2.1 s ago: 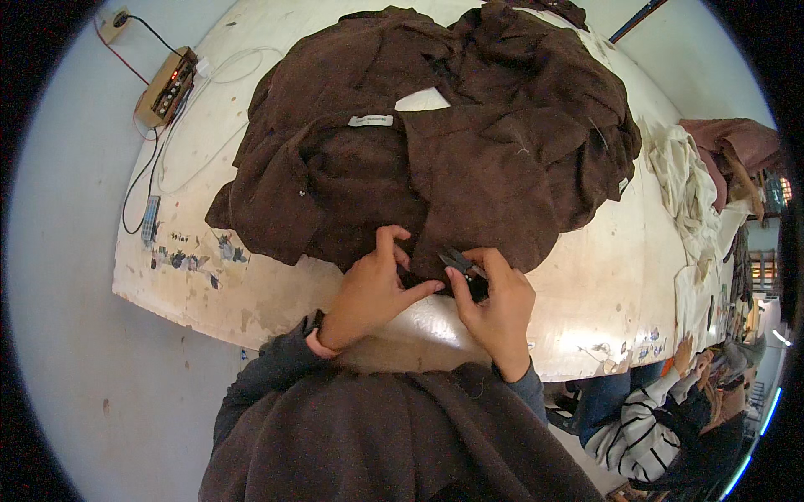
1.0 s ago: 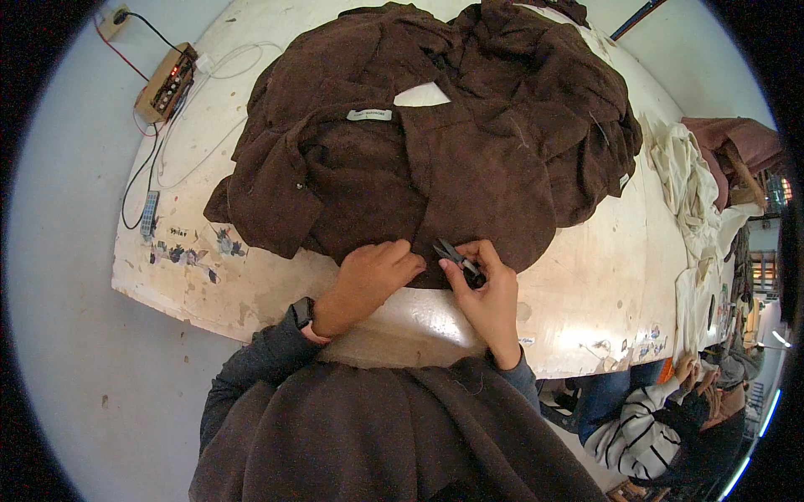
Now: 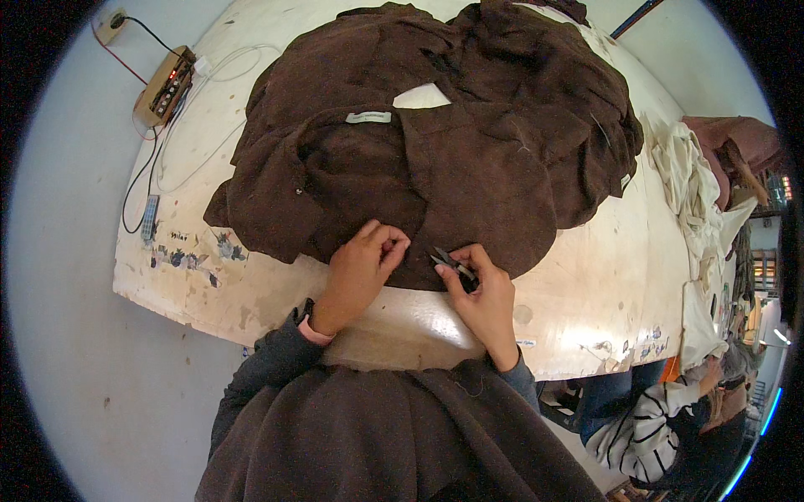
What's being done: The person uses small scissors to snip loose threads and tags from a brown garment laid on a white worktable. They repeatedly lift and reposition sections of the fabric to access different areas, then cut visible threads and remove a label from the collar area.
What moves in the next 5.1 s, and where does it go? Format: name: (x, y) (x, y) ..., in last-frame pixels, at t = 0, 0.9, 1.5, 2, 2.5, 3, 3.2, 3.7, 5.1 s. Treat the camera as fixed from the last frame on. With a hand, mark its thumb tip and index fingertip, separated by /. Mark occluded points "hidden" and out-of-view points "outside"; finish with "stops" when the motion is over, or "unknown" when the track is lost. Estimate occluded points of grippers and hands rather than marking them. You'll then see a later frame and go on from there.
small black thread snips: (455, 267) (441, 272) (485, 270) (508, 313) (484, 318) (513, 319) (501, 314) (494, 290) (509, 328)
left hand: (407, 247)/(402, 244) (411, 255)/(403, 250) (412, 258)/(416, 256) (419, 304)/(430, 315) (426, 325)/(436, 331) (460, 274)/(464, 267) (455, 281)/(456, 292) (443, 272)/(439, 278) (422, 236)/(440, 221)
right hand: (441, 265)/(457, 259) (434, 274)/(448, 272) (469, 269)/(481, 262) (491, 313)/(507, 302) (473, 313)/(487, 313) (492, 308)/(510, 299) (481, 308)/(494, 293) (483, 295)/(483, 271) (462, 308)/(469, 302)

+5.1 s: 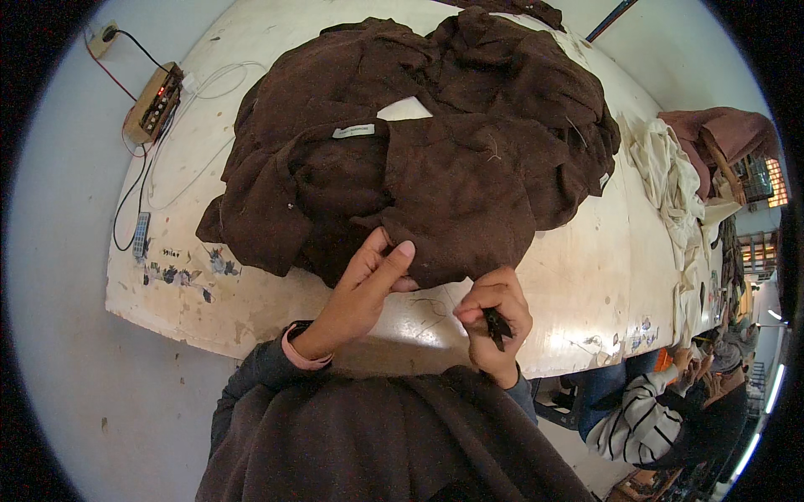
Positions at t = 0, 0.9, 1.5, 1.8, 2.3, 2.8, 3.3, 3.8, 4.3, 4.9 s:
small black thread snips: (498, 326) (461, 289) (464, 333) (436, 384) (461, 292) (415, 348) (423, 361) (483, 278) (425, 316) (563, 252)
brown garment with collar label: (396, 201) (398, 201) (398, 206) (401, 231) (388, 252) (388, 240) (380, 245) (394, 255) (394, 256) (397, 281)
left hand: (409, 244)/(425, 229) (411, 253)/(425, 247) (397, 273)/(429, 273) (403, 258)/(403, 220) (409, 308)/(421, 267) (398, 265)/(379, 210) (382, 293)/(378, 260) (393, 289)/(373, 227) (354, 255)/(386, 210) (334, 209)/(320, 213)
right hand: (451, 310)/(457, 304) (452, 296)/(465, 276) (454, 331)/(444, 301) (436, 391)/(420, 368) (417, 292)/(452, 275) (408, 351)/(393, 312) (377, 353)/(422, 330) (458, 267)/(453, 255) (424, 309)/(438, 305) (539, 236)/(523, 238)

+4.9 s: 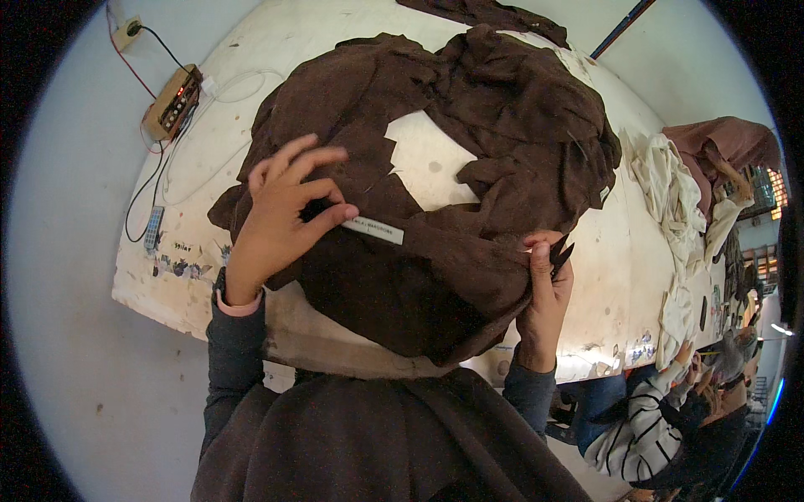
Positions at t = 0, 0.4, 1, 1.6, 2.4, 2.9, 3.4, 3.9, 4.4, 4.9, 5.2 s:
small black thread snips: (560, 256) (559, 256) (550, 272) (571, 260) (525, 292) (466, 275) (486, 290) (528, 273) (526, 301) (520, 270) (519, 274)
brown garment with collar label: (402, 279) (402, 282) (421, 272) (435, 278) (421, 304) (416, 306) (405, 302) (416, 271) (423, 271) (437, 327) (441, 315)
left hand: (345, 211)/(332, 213) (326, 196)/(355, 220) (419, 285)/(418, 231) (453, 309)/(435, 271) (443, 280)/(428, 250) (442, 272)/(434, 251) (426, 261)/(431, 246) (441, 291)/(442, 244) (440, 287)/(424, 241) (464, 306)/(482, 278) (452, 286)/(474, 242)
right hand: (538, 241)/(523, 244) (523, 254)/(530, 241) (522, 264)/(505, 264) (546, 255)/(531, 252) (483, 283)/(502, 265) (456, 281)/(475, 273) (482, 295)/(480, 267) (487, 271)/(507, 241) (483, 287)/(491, 284) (492, 262)/(502, 255) (495, 265)/(512, 264)

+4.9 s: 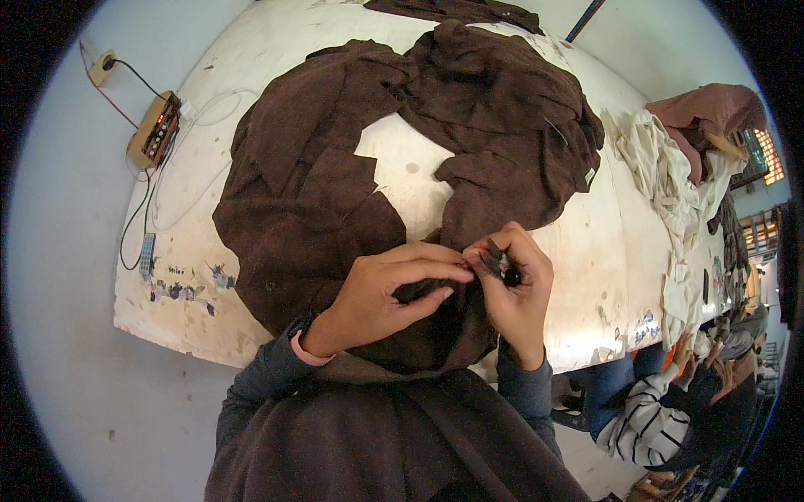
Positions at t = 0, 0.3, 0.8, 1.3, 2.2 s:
small black thread snips: (500, 264) (499, 268) (478, 273) (475, 276) (485, 297)
left hand: (448, 305)/(462, 275) (433, 286)/(450, 240) (432, 289)/(457, 245) (431, 289)/(457, 236) (433, 281)/(426, 210)
right hand: (471, 259)/(479, 250) (473, 262)/(491, 259) (451, 271)/(472, 267) (455, 278)/(476, 269) (460, 305)/(480, 282)

